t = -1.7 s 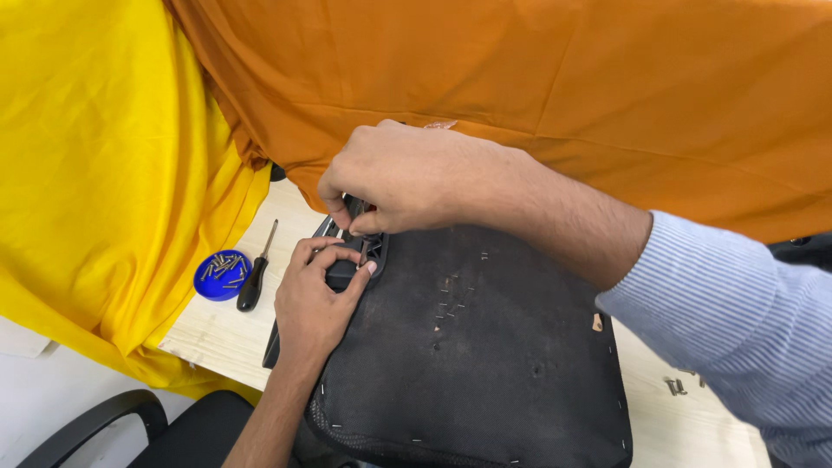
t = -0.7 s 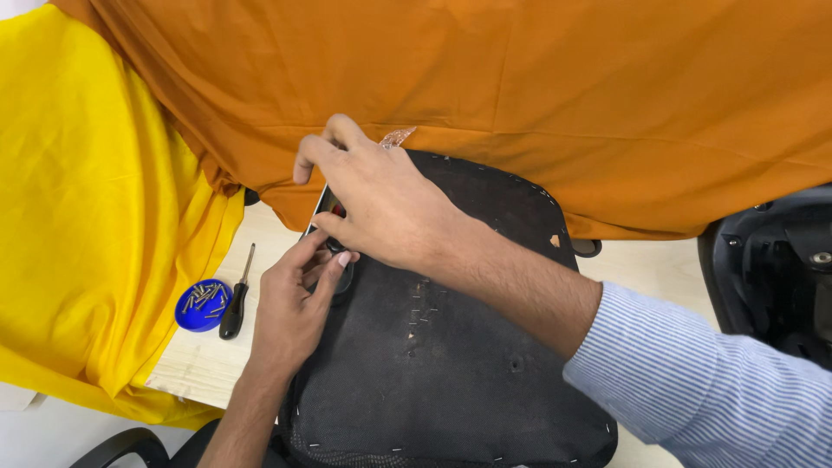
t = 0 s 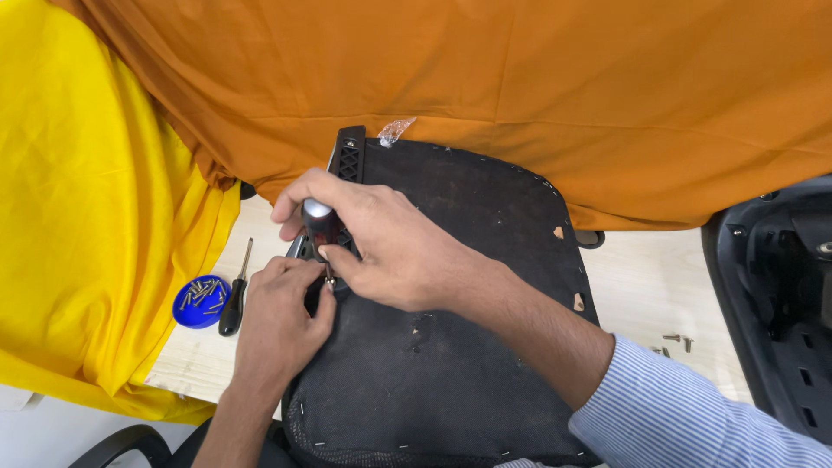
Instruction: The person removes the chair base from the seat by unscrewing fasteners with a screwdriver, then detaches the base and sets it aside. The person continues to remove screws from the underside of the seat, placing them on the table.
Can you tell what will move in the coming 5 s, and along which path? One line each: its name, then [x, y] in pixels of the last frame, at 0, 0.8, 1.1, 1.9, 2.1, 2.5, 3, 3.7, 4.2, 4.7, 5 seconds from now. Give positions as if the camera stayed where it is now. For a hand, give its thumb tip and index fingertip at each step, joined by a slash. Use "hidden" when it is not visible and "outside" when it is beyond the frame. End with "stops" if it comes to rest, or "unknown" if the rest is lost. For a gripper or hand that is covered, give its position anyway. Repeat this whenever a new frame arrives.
red and black screwdriver: [322, 235] [345, 234] [340, 207] [321, 242] [320, 224] [303, 252] [335, 236] [356, 238] [361, 247] [373, 236] [356, 233]
left hand: [330, 285]/[324, 265] [333, 293]/[341, 277] [334, 290]/[340, 273] [361, 289]/[330, 259] [360, 290]/[333, 262] [363, 281]/[319, 258] [354, 290]/[316, 250] [315, 288]/[310, 249] [310, 300]/[306, 253] [362, 327]/[300, 277] [356, 329]/[296, 280]
right hand: [328, 253]/[288, 218] [312, 198]/[352, 234] [324, 112]/[330, 163] [243, 184]/[315, 218] [262, 139]/[305, 191] [232, 222]/[312, 256] [314, 165]/[335, 226] [338, 222]/[357, 228] [351, 223]/[370, 226] [365, 212]/[376, 216] [347, 210]/[359, 216]

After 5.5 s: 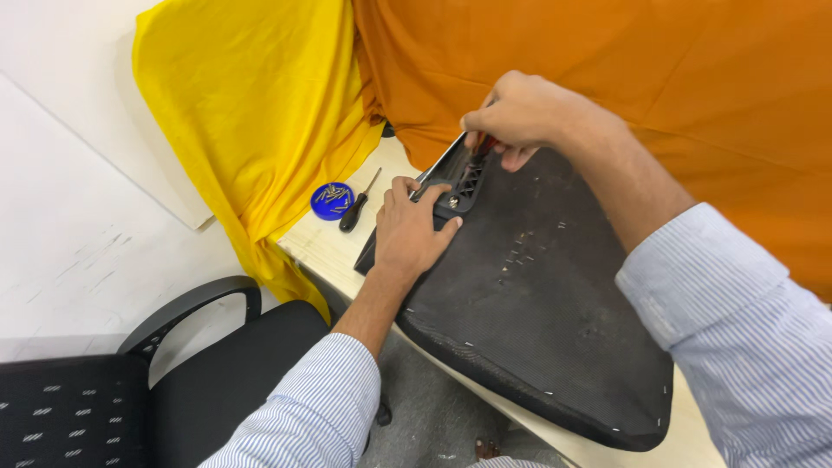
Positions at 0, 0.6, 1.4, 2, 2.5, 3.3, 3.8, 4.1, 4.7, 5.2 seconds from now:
red and black screwdriver: [478, 151] [494, 174] [487, 143] [492, 138] [508, 126] [511, 113] [523, 118] [530, 108] [508, 105] [506, 102]
left hand: [457, 224]/[444, 187] [458, 202]/[451, 190] [454, 199]/[448, 187] [460, 199]/[452, 189] [460, 193]/[450, 182] [518, 68]/[538, 56] [568, 83]/[558, 121] [540, 82]/[563, 101] [536, 88]/[551, 76] [546, 91]/[534, 91]
right hand: [469, 123]/[478, 144] [478, 149]/[497, 177] [482, 120]/[497, 135] [486, 141]/[485, 132] [485, 115]/[494, 112] [494, 137]/[505, 111] [465, 191]/[474, 188] [474, 196]/[479, 201] [458, 196]/[460, 193] [459, 198]/[464, 198]

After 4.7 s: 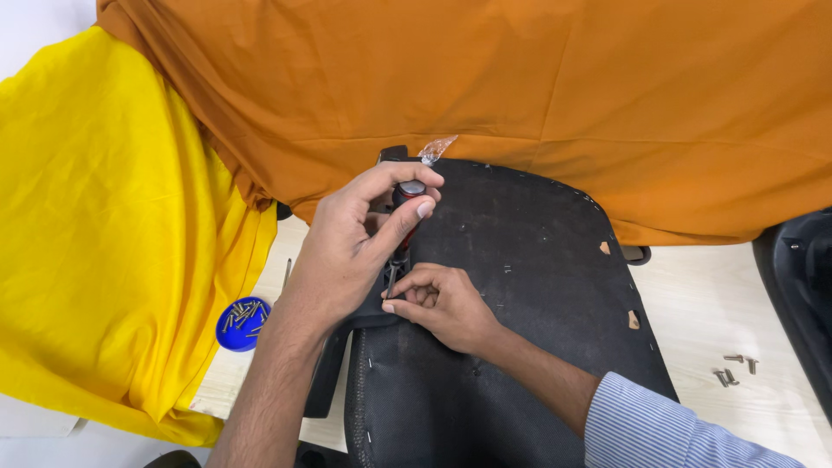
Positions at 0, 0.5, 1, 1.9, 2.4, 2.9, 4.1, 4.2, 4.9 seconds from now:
red and black screwdriver: [404, 229] [400, 216] [429, 226] [402, 213] [421, 209] [409, 219] [410, 229] [414, 233] [421, 233]
left hand: [427, 205]/[438, 183] [438, 197]/[426, 192] [457, 220]/[443, 187] [430, 197]/[412, 183] [414, 198]/[443, 202] [431, 215]/[406, 188] [433, 226]/[409, 203] [440, 235]/[413, 213] [443, 232]/[421, 207]
right hand: [388, 307]/[389, 299] [389, 303]/[395, 298] [396, 302]/[408, 305] [390, 301]/[402, 307] [393, 297]/[396, 301] [394, 299]/[396, 299] [394, 301]/[407, 308] stops

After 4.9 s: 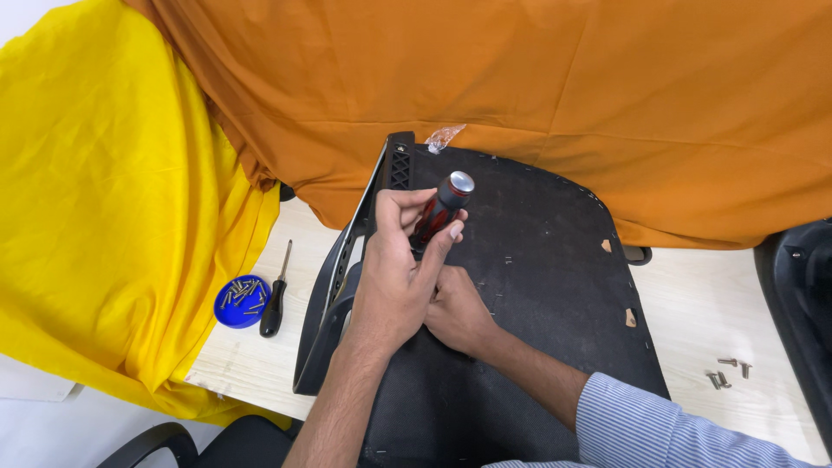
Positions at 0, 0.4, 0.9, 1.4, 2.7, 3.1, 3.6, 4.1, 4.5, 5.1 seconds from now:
red and black screwdriver: [433, 221] [411, 215] [434, 236] [426, 228] [389, 249] [393, 210] [419, 261] [404, 240] [427, 240] [415, 236]
left hand: [456, 221]/[433, 194] [421, 222]/[432, 217] [451, 255]/[433, 230] [443, 247]/[428, 227] [387, 289]/[383, 275] [388, 294]/[380, 280] [381, 296]/[384, 281] [396, 304]/[384, 291] [380, 290]/[382, 281] [386, 297]/[381, 284]
right hand: [401, 294]/[409, 301] [400, 283]/[403, 284] [398, 287]/[403, 282] [418, 178]/[425, 213] [373, 249]/[385, 231] [394, 237]/[384, 219] [410, 260]/[435, 251] [408, 260]/[398, 252] [417, 217]/[446, 208] [405, 257]/[397, 242]

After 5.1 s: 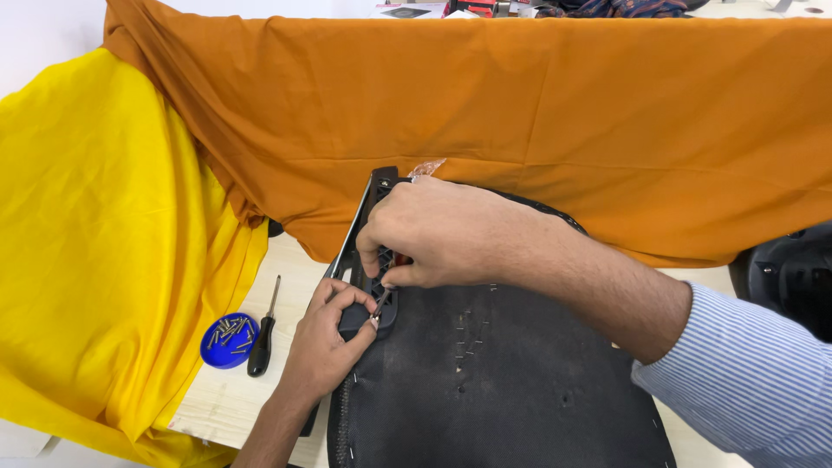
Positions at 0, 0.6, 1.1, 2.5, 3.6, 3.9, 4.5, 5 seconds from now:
red and black screwdriver: [399, 264] [390, 246] [402, 246] [394, 250] [403, 232] [401, 235] [390, 236] [421, 237]
left hand: [375, 325]/[371, 313] [378, 318]/[366, 299] [412, 187]/[441, 170] [433, 230]/[401, 217] [423, 227]/[425, 199] [430, 227]/[411, 200] [416, 229]/[408, 214] [434, 251]/[422, 215]
right hand: [390, 284]/[383, 270] [381, 253]/[366, 224] [387, 275]/[385, 248] [386, 313]/[394, 308] [384, 307]/[392, 309] [387, 305]/[395, 309] [388, 309]/[394, 307] [390, 306]/[393, 288]

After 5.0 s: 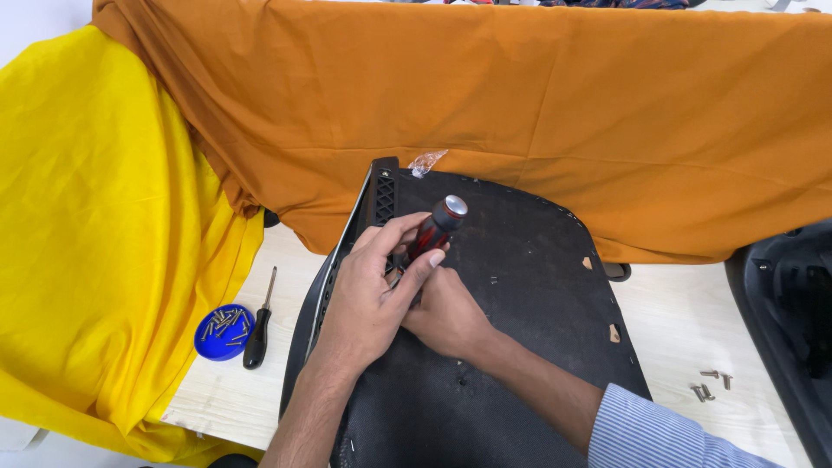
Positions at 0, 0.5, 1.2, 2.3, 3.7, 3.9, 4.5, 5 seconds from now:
red and black screwdriver: [429, 238] [412, 249] [405, 251] [405, 258] [414, 258] [407, 256] [391, 229] [419, 248]
left hand: [443, 252]/[430, 215] [420, 269]/[398, 235] [384, 319]/[373, 302] [380, 319]/[376, 303] [381, 319]/[377, 306] [383, 322]/[375, 310] [384, 286]/[386, 230] [446, 175]/[443, 236]
right hand: [393, 306]/[396, 288] [400, 254]/[434, 262] [410, 269]/[412, 239] [398, 244]/[421, 232] [405, 243]/[410, 225] [393, 245]/[389, 223] [370, 250]/[383, 215] [387, 313]/[393, 305]

